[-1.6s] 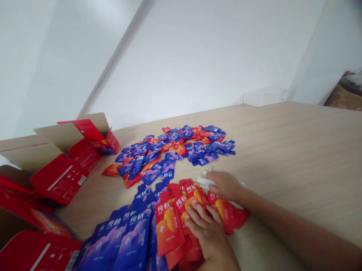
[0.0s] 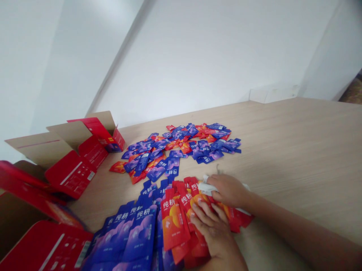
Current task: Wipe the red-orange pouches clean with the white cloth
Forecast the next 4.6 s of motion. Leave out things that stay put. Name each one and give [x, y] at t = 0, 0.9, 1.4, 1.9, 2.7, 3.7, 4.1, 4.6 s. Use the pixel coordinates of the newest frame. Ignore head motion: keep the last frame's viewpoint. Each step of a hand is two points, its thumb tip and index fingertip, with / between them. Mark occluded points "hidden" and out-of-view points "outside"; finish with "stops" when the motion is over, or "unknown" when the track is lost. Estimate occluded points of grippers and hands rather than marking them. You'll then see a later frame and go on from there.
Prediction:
white cloth: [207, 187] [208, 186] [213, 175] [214, 178] [209, 190] [209, 190] [211, 180] [213, 178]
right hand: [214, 192]/[210, 188] [216, 191]/[210, 187] [219, 182]/[213, 177] [219, 183]/[213, 178] [216, 193]/[211, 188] [217, 191]/[212, 185] [216, 187]/[211, 182] [217, 184]/[214, 180]

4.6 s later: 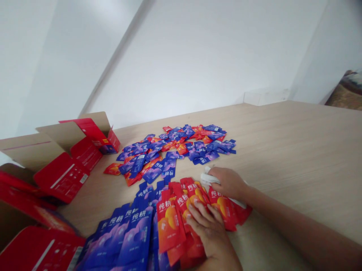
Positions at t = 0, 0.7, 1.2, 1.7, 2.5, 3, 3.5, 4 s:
white cloth: [209, 178] [206, 190] [206, 188] [204, 190] [207, 180] [205, 184] stops
right hand: [212, 184]/[210, 180] [211, 196]/[208, 191] [212, 194]/[203, 188] [211, 195]/[203, 190] [213, 184]/[207, 179] [211, 189]/[206, 185] stops

